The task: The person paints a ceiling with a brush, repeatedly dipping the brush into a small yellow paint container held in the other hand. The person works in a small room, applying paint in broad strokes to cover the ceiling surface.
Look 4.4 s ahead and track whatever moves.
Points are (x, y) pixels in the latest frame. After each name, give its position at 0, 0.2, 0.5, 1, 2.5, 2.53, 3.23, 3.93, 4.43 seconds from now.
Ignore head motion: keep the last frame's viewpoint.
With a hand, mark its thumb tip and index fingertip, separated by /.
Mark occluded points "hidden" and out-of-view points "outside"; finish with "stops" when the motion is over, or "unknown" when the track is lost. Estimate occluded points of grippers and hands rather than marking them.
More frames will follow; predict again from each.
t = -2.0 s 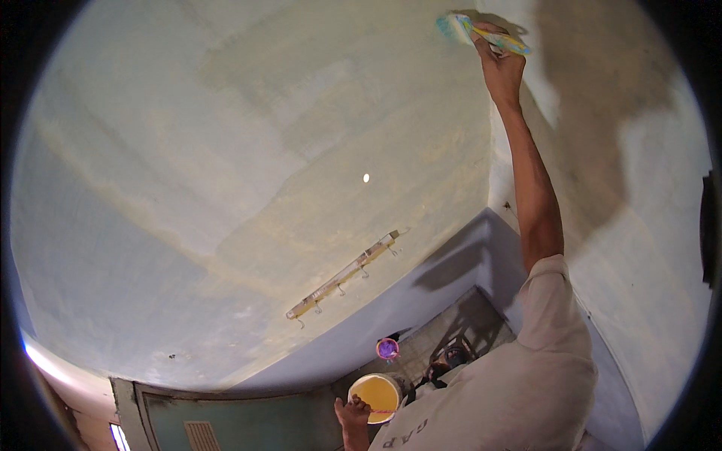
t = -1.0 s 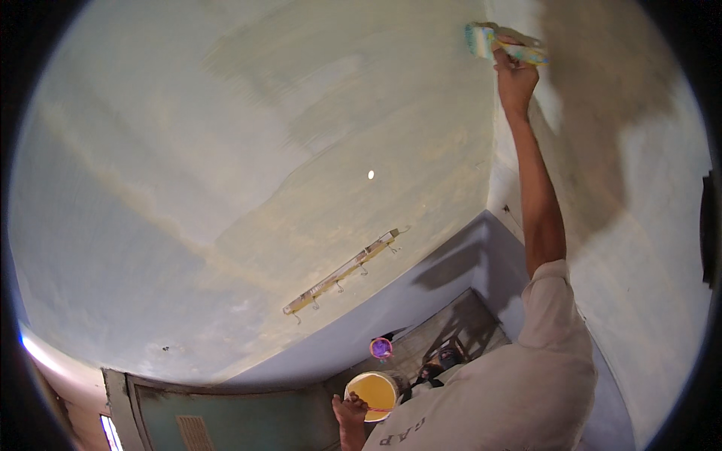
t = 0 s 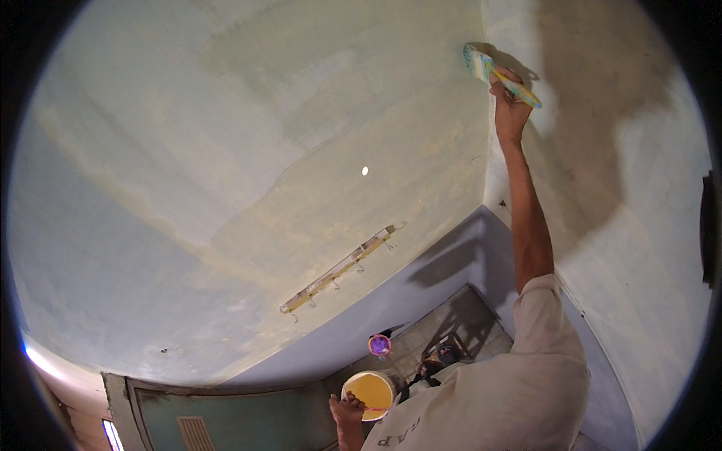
yellow and blue paintbrush: (498, 74) (458, 110) (427, 126) (424, 117) (467, 57) (470, 56) (424, 71) (353, 81) (479, 26)
right hand: (489, 78)/(492, 69) (452, 117)/(451, 105) (421, 132)/(421, 120) (415, 121)/(415, 105) (456, 61)/(457, 51) (460, 60)/(461, 50) (416, 73)/(416, 61) (347, 83)/(343, 71) (464, 27)/(465, 18)

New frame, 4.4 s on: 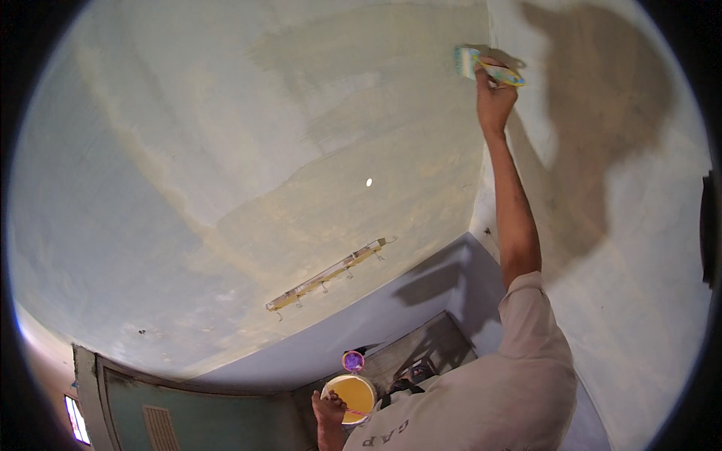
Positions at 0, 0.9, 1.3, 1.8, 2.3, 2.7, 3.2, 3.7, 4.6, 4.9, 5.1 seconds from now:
yellow and blue paintbrush: (486, 67) (359, 347) (347, 352) (332, 364) (341, 352) (349, 342) (356, 260) (359, 138) (303, 151) (431, 93) (411, 99)
small yellow paint bucket: (349, 398) (346, 385) (336, 381) (325, 385) (326, 383) (323, 383) (329, 386) (339, 404) stops
left hand: (313, 390)/(330, 392) (309, 376)/(330, 375) (292, 364)/(322, 361) (277, 363)/(310, 360) (277, 366)/(307, 360) (273, 370)/(302, 362) (284, 384)/(308, 382) (297, 398)/(316, 397) (301, 399)/(321, 397) stops
right hand: (473, 67)/(475, 58) (355, 345)/(355, 344) (344, 355)/(346, 351) (321, 377)/(312, 370) (324, 371)/(319, 364) (356, 325)/(351, 331) (372, 256)/(364, 252) (355, 141)/(355, 127) (297, 158)/(295, 141) (423, 94)/(424, 85) (400, 102)/(402, 88)

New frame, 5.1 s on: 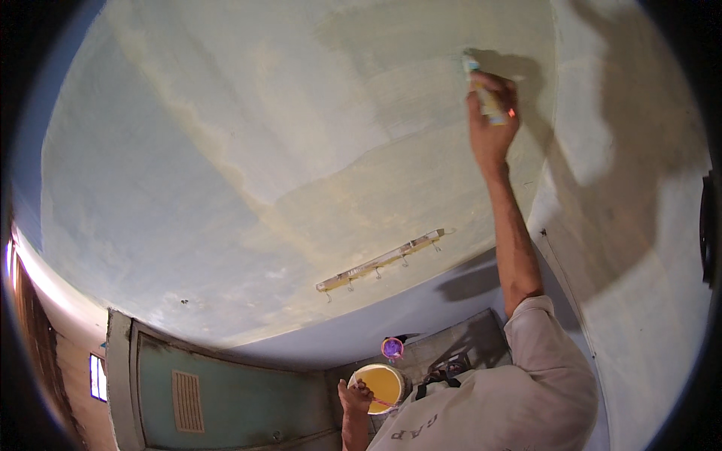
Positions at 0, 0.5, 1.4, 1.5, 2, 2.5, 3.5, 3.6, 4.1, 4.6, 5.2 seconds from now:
yellow and blue paintbrush: (482, 88) (449, 96) (468, 142) (488, 140) (359, 191) (480, 141) (443, 140) (419, 152) (539, 82) (389, 102) (490, 59)
left hand: (339, 380)/(359, 381) (337, 382)/(357, 383) (338, 380)/(358, 381) (339, 380)/(359, 382) (341, 383)/(361, 383) (342, 379)/(361, 380) (345, 379)/(363, 382) (344, 378)/(363, 381) (347, 376)/(365, 378) (349, 375)/(366, 378) (355, 373)/(371, 376)
right hand: (470, 91)/(473, 76) (442, 96)/(441, 86) (461, 147)/(464, 137) (479, 144)/(483, 133) (360, 192)/(357, 180) (476, 150)/(471, 135) (435, 144)/(436, 131) (413, 152)/(413, 139) (532, 82)/(532, 75) (384, 105)/(382, 92) (475, 62)/(478, 50)

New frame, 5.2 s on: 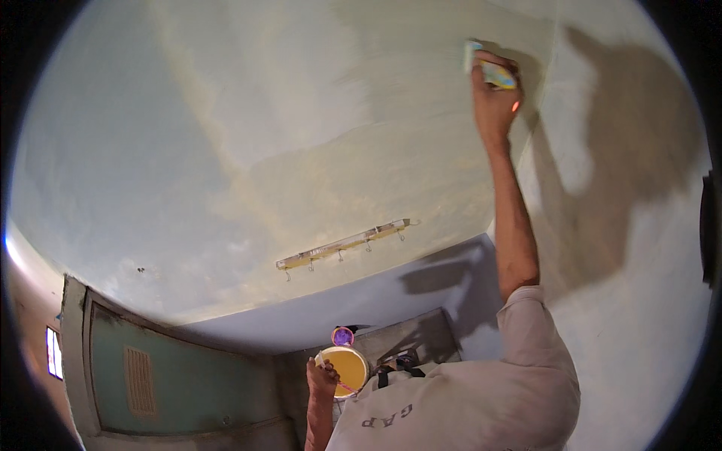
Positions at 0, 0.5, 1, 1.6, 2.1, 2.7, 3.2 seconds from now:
yellow and blue paintbrush: (489, 65) (456, 48) (344, 68) (499, 57) (373, 69) (473, 71) (480, 90)
right hand: (475, 65)/(480, 55) (448, 47)/(447, 41) (342, 77)/(338, 60) (485, 53)/(487, 45) (367, 70)/(368, 61) (466, 73)/(468, 60) (474, 88)/(474, 82)

